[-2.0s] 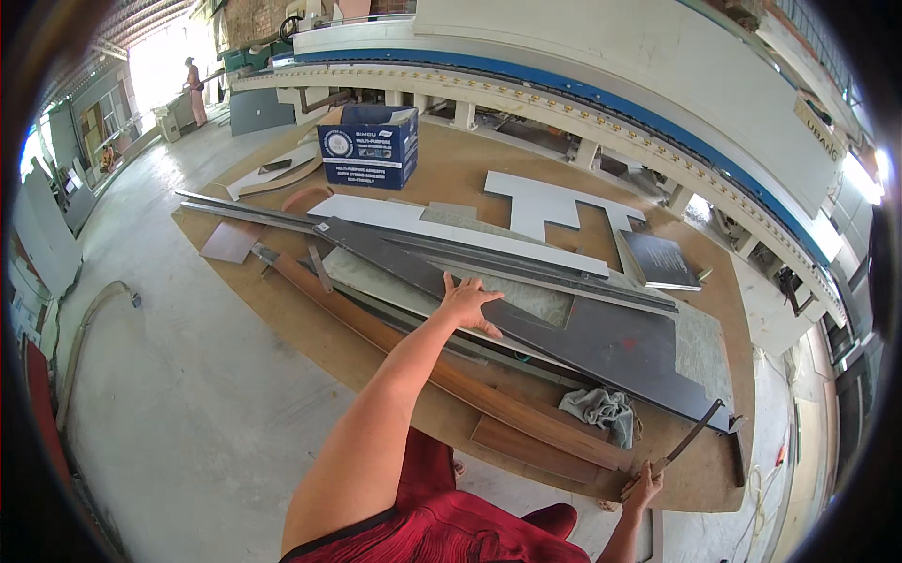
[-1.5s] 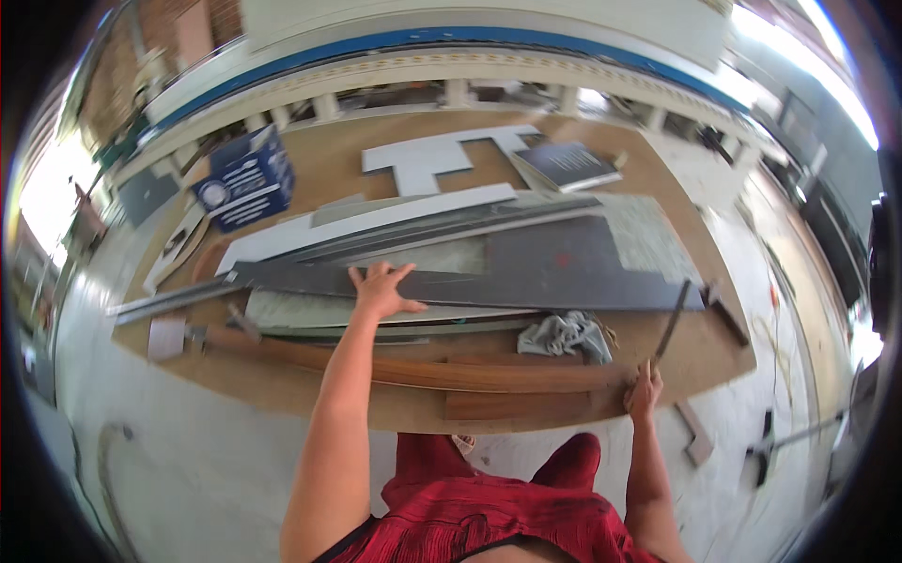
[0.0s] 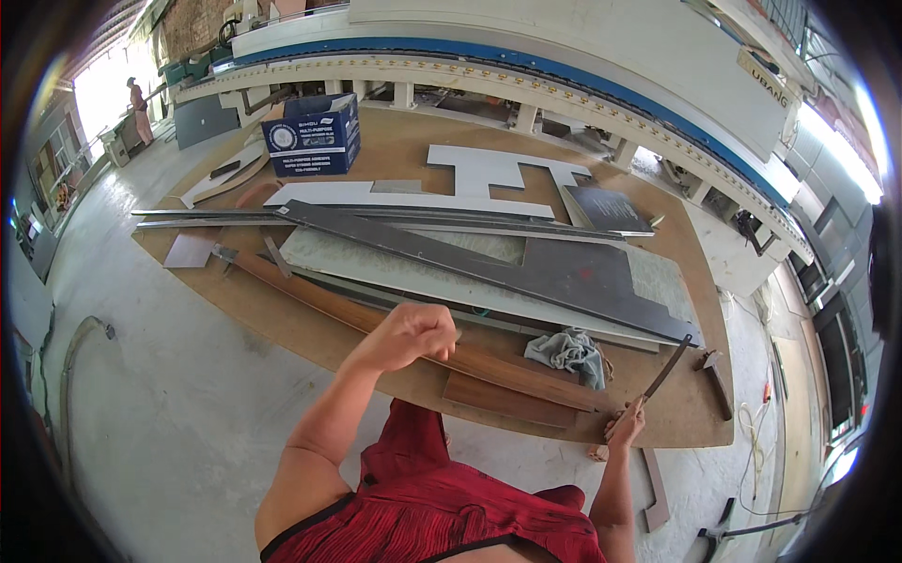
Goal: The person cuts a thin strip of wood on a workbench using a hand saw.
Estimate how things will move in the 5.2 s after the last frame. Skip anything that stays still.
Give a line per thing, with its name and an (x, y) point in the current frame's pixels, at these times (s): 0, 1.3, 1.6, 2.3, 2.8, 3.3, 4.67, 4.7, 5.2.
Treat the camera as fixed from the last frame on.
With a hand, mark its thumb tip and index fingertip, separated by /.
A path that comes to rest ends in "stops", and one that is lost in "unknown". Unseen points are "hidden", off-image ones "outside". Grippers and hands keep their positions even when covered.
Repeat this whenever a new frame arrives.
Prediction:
thin hand saw: (660, 377) (660, 380) (655, 375) (661, 376) (631, 369) stops
crumpled grey cloth: (567, 353) (567, 353) (567, 353) (567, 353) (567, 353) (567, 353) (404, 271) (400, 266) (480, 244)
long thin brown wood strip: (395, 334) (408, 335) (414, 342) (395, 330) (433, 343) (444, 351) (415, 342) (417, 340) (409, 345)
left hand: (453, 342)/(449, 342) outside (506, 472)/(525, 445) (379, 347)/(362, 337) (349, 316)/(344, 315) (470, 379)/(473, 347) (396, 278)/(383, 252) (389, 273)/(377, 249) (480, 252)/(483, 233)
right hand: (644, 396)/(629, 403) (640, 398)/(627, 402) (637, 398)/(627, 404) (627, 402)/(627, 403) (598, 395)/(601, 395) (599, 401)/(601, 403) stops

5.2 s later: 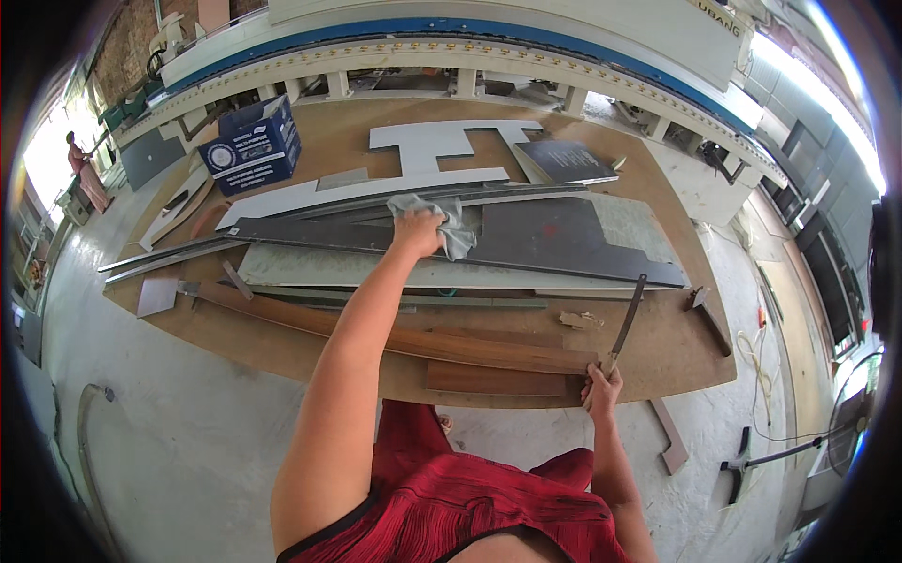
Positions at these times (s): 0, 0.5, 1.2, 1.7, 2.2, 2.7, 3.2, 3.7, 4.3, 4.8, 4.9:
long thin brown wood strip: (388, 339) (380, 333) (384, 335) (386, 332) (368, 328) (365, 325) (373, 328) (375, 329) (361, 324) (373, 326) (388, 333)
short brown wood board: (496, 380) (496, 380) (511, 389) (504, 332) (497, 325) stops
left hand: (441, 231)/(441, 210) (487, 359)/(483, 319) (481, 403)/(488, 344) (477, 383)/(477, 332) (522, 377)/(513, 334) (528, 370)/(515, 338) (525, 371)/(513, 339) (526, 370)/(512, 338) (531, 368)/(517, 338) (530, 371)/(515, 349) (524, 365)/(509, 344)

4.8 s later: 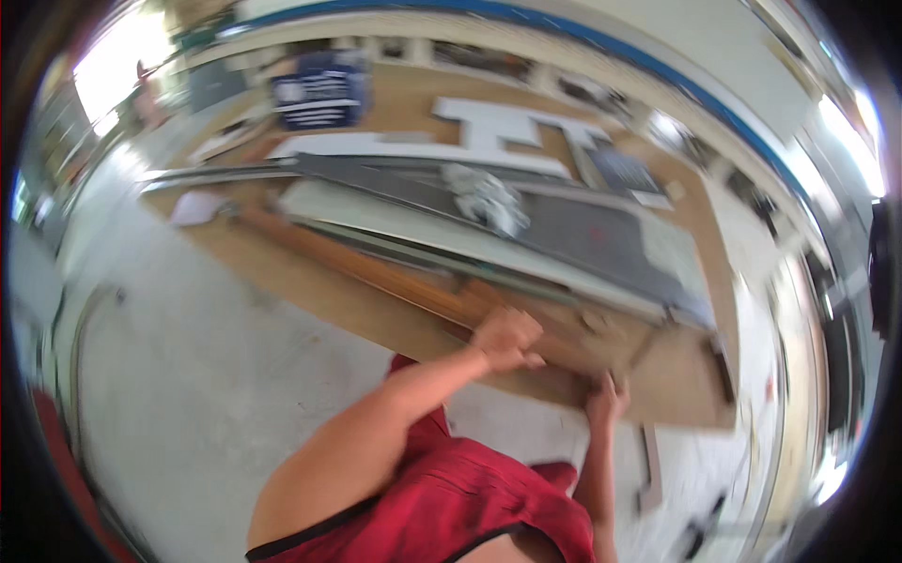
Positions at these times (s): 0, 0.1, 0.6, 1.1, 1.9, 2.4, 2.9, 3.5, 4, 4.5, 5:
thin hand saw: (641, 352) (631, 337) (634, 334) (640, 334) (644, 333) (637, 330) (640, 330) (609, 333) (579, 362) stops
long thin brown wood strip: (395, 281) (408, 291) (437, 301) (439, 297) (396, 282) (392, 283) (394, 283) (430, 292) stops
left hand: (539, 358)/(530, 333) (534, 351)/(524, 326) (556, 343)/(552, 325) (558, 359)/(559, 328) (563, 348)/(555, 328) (574, 333)/(565, 328) stops
right hand: (607, 372)/(608, 367) (603, 362)/(603, 358) (595, 362)/(595, 365) (603, 361)/(600, 363) (616, 366)/(610, 369) (610, 365)/(604, 371) (611, 364)/(604, 374) (591, 376)/(587, 385) (564, 399)/(568, 406) (559, 403)/(564, 410) (555, 413)/(560, 420)

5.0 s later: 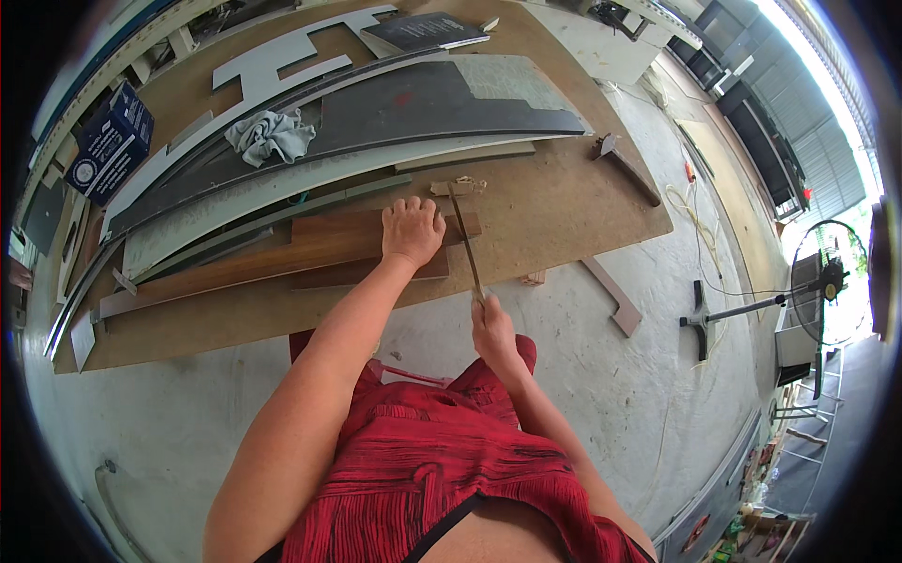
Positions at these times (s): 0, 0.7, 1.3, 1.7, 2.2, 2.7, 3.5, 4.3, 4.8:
thin hand saw: (467, 246) (465, 244) (474, 241) (488, 294) (483, 282) (481, 263) (478, 258) (473, 243) (475, 239)
long thin brown wood strip: (282, 260) (277, 262) (249, 268) stops
right hand: (471, 304)/(482, 308) (469, 286)/(478, 289) (479, 297)/(486, 300) (487, 343)/(493, 346) (487, 336)/(494, 339) (485, 324)/(491, 327) (487, 319)/(491, 324) (485, 312)/(490, 315) (481, 301)/(487, 305)

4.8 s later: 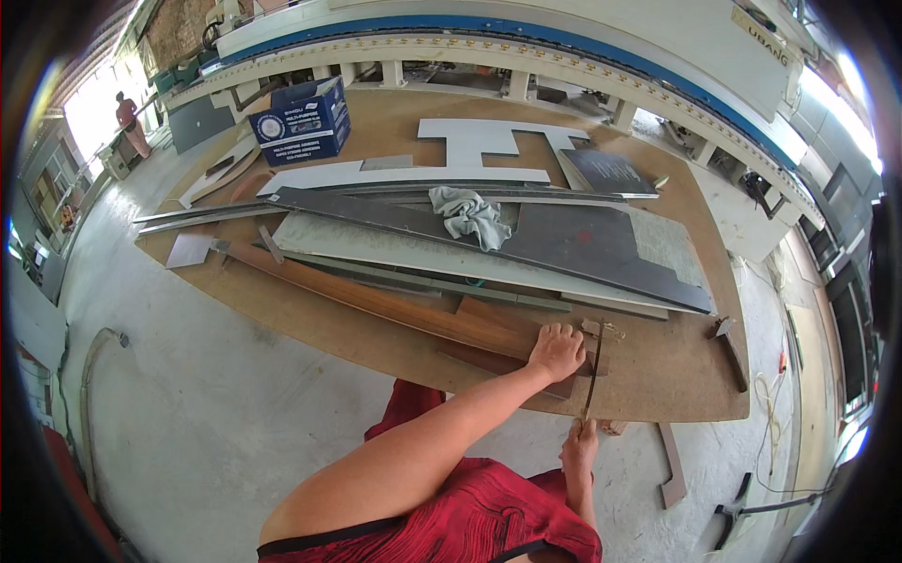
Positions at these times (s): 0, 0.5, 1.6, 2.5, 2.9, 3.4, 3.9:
thin hand saw: (593, 374) (597, 371) (596, 380) (586, 417) (593, 393) (587, 377) (587, 377)
long thin brown wood strip: (397, 310) (400, 311) (400, 311) (398, 310) (402, 312) (432, 319) (427, 319)
right hand: (575, 426)/(578, 431) (578, 423)/(579, 430) (575, 428)/(576, 435) (567, 462)/(568, 466) (574, 448)/(574, 451) (568, 425)/(571, 432) (569, 426)/(572, 434)

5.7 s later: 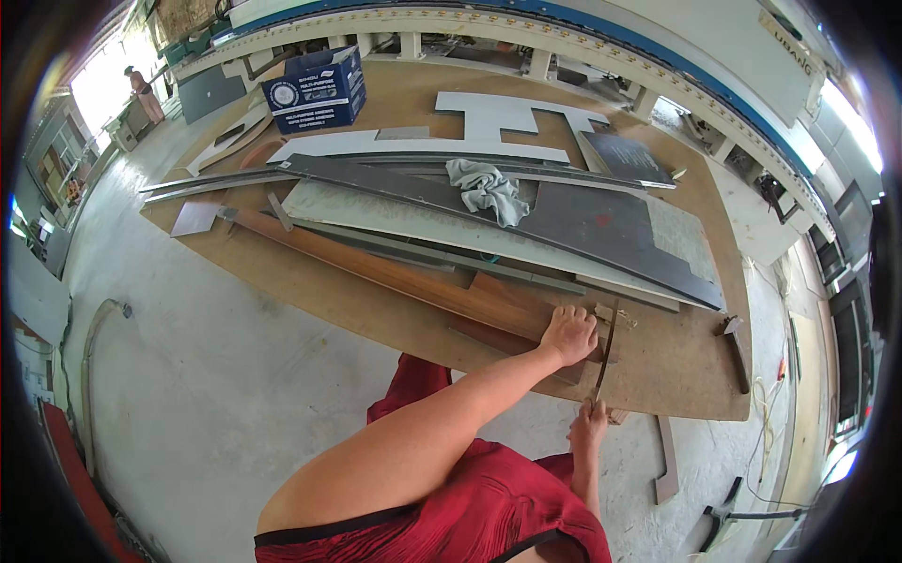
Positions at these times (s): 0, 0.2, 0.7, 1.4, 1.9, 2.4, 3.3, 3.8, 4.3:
thin hand saw: (606, 355) (593, 408) (594, 385) (587, 407) (586, 409) (597, 379) (599, 378) (594, 402) (595, 404)
right hand: (585, 409)/(582, 418) (569, 454)/(569, 461) (573, 439)/(574, 444) (566, 450)/(567, 454) (564, 450)/(566, 457) (573, 428)/(574, 435) (577, 428)/(576, 436) (570, 449)/(570, 454) (570, 449)/(569, 453)

